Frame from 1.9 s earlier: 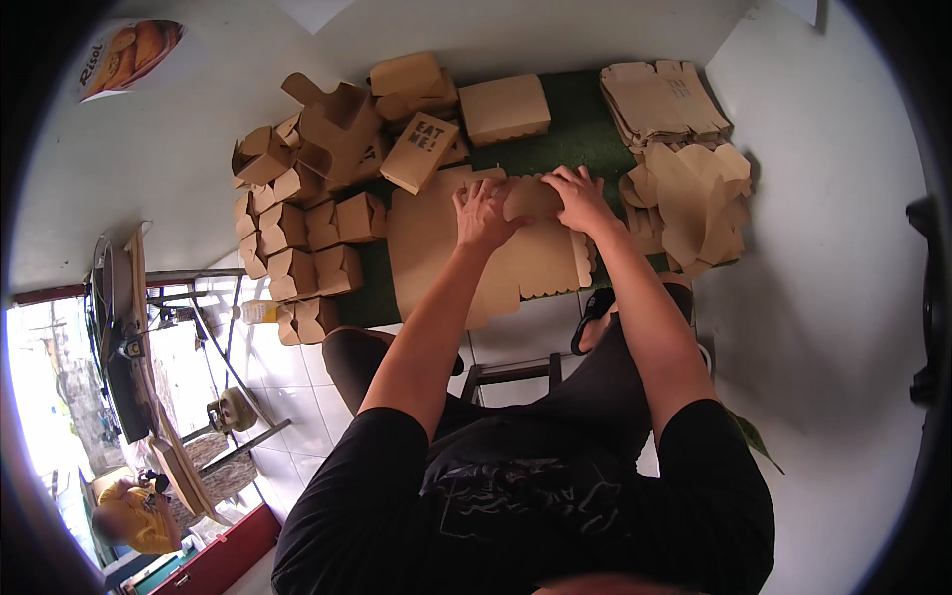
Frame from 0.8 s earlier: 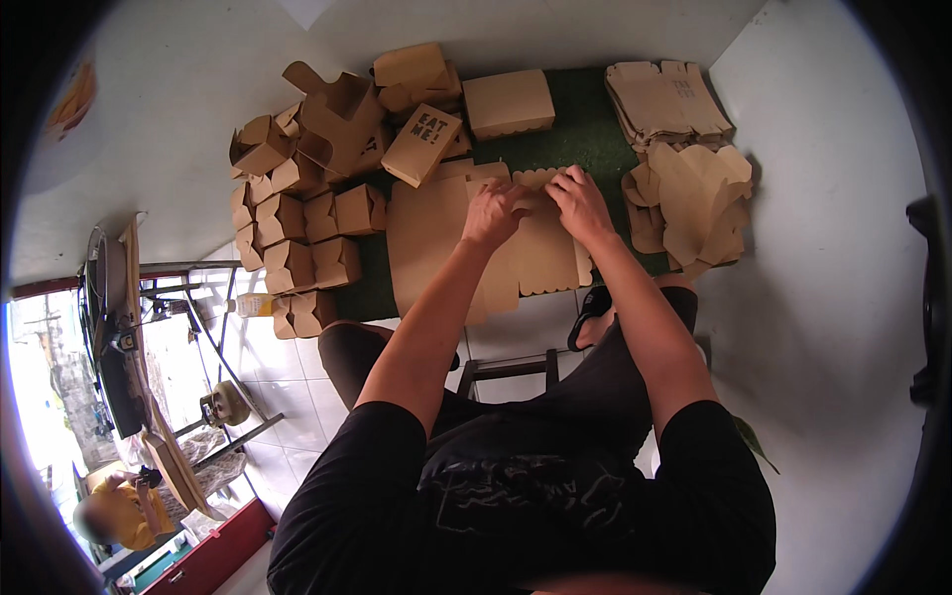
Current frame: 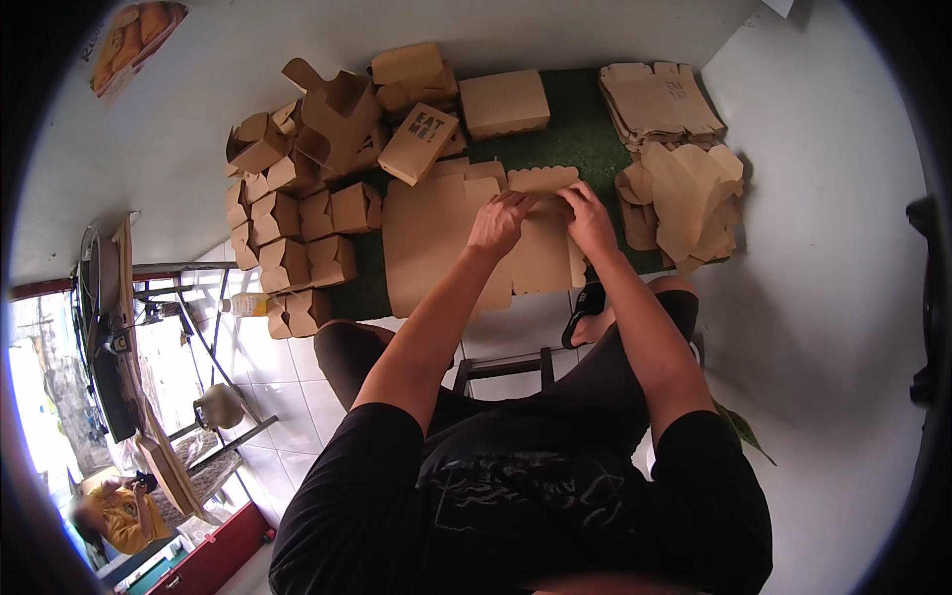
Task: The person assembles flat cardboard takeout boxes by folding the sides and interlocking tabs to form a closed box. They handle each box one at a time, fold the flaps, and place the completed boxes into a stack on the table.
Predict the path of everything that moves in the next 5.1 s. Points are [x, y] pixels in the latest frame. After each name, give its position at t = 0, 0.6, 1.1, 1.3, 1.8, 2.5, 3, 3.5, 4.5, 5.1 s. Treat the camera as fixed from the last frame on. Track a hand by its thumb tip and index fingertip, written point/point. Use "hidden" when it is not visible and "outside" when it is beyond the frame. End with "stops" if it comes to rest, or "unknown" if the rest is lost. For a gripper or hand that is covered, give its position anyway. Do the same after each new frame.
left hand: [519, 212]/[533, 198] [526, 223]/[534, 201] [529, 233]/[528, 201] [531, 235]/[528, 201] [526, 234]/[526, 202] [527, 234]/[526, 202] [526, 233]/[510, 203] [506, 205]/[508, 202] [536, 284]/[547, 243] [530, 282]/[540, 259]
right hand: [567, 210]/[559, 190] [551, 221]/[542, 196] [543, 224]/[540, 198] [541, 228]/[539, 199] [546, 227]/[545, 197] [546, 230]/[541, 199] [551, 221]/[550, 195] [555, 268]/[543, 246] [565, 284]/[546, 263] [567, 287]/[557, 263]

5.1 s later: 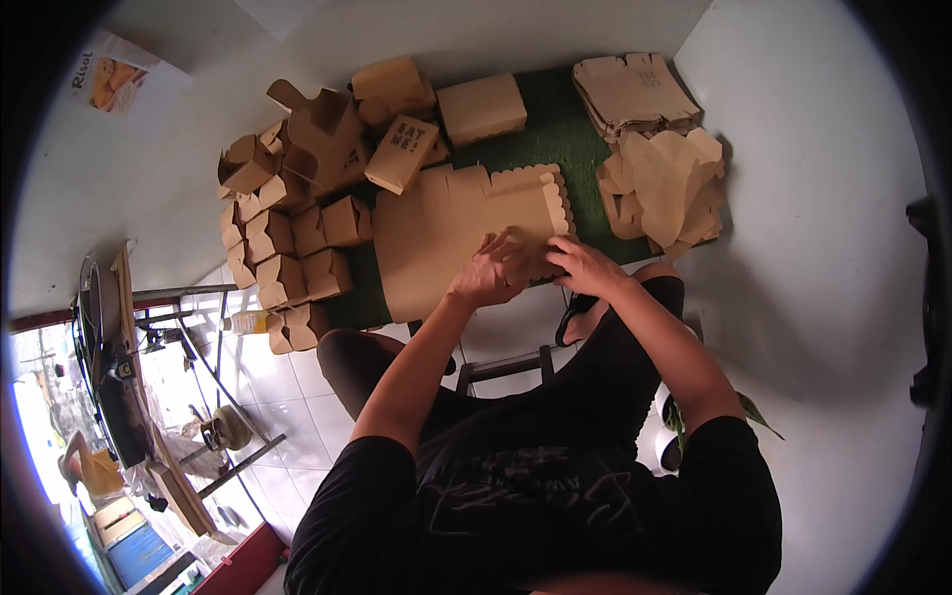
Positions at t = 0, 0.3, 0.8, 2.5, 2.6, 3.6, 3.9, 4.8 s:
left hand: [522, 280]/[529, 257] [523, 277]/[525, 266] [525, 276]/[524, 269] [509, 268]/[517, 254] [508, 269]/[518, 255] [530, 290]/[519, 255] [530, 288]/[519, 255] [517, 261]/[510, 252]
right hand: [559, 283]/[546, 259] [553, 276]/[549, 263] [549, 268]/[549, 264] [543, 259]/[533, 249] [543, 260]/[534, 252] [553, 285]/[543, 255] [555, 282]/[549, 251] [521, 212]/[518, 180]

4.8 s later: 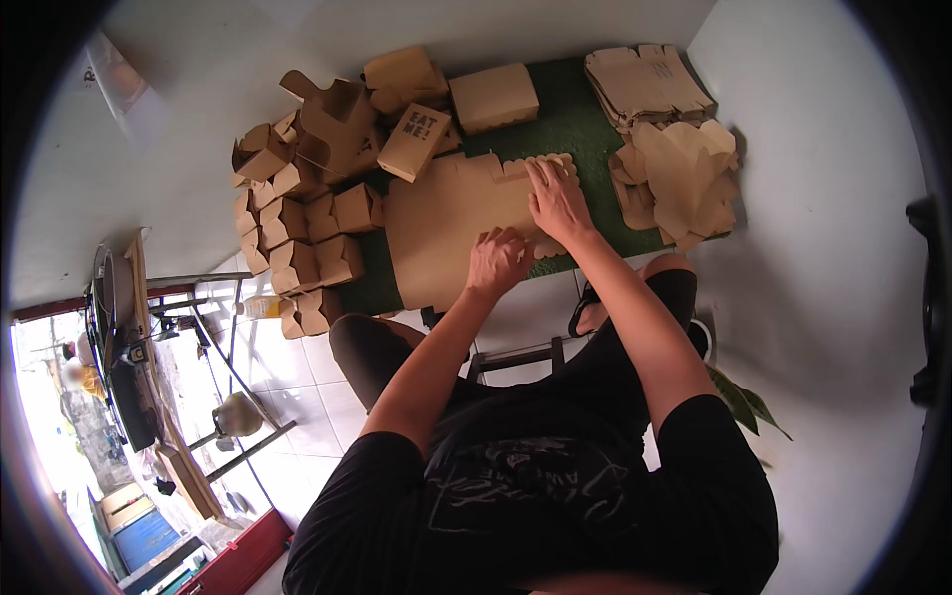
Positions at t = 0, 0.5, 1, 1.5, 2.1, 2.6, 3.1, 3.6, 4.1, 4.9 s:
left hand: [529, 250]/[522, 241] [523, 224]/[512, 182] [523, 226]/[510, 190] [485, 238]/[479, 203] [488, 241]/[482, 205] [483, 229]/[463, 184] [482, 227]/[459, 183] [480, 215]/[469, 175] [482, 218]/[480, 192] [479, 217]/[490, 194]
right hand: [534, 201]/[530, 169] [543, 206]/[534, 185] [542, 202]/[535, 183] [545, 202]/[539, 183] [490, 196]/[489, 162] [491, 203]/[485, 163] [491, 191]/[476, 163] [507, 188]/[485, 172] [519, 183]/[508, 168] [512, 201]/[500, 190]

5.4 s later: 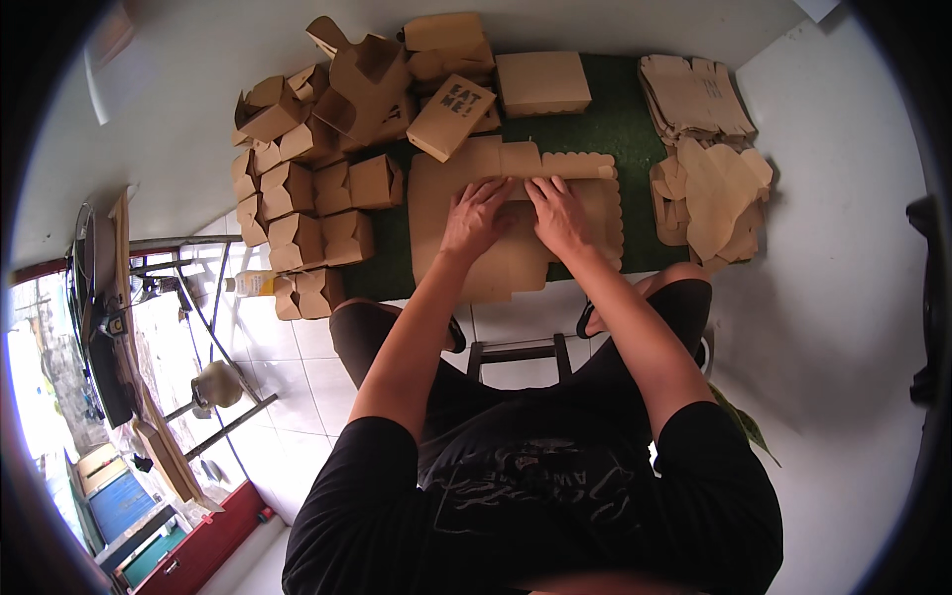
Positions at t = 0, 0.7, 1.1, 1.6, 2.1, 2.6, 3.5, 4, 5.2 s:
left hand: [508, 219]/[512, 182] [506, 221]/[512, 191] [506, 217]/[513, 189] [507, 215]/[513, 187] [510, 219]/[509, 188] [510, 218]/[510, 189] [500, 234]/[493, 197] [516, 291]/[519, 239] [514, 256]/[507, 231]
right hand: [538, 208]/[529, 182] [508, 223]/[519, 182] [510, 220]/[521, 183] [516, 212]/[515, 178] [535, 215]/[534, 178] [536, 217]/[534, 179] [545, 275]/[541, 241] [540, 284]/[533, 260] [539, 253]/[544, 236]

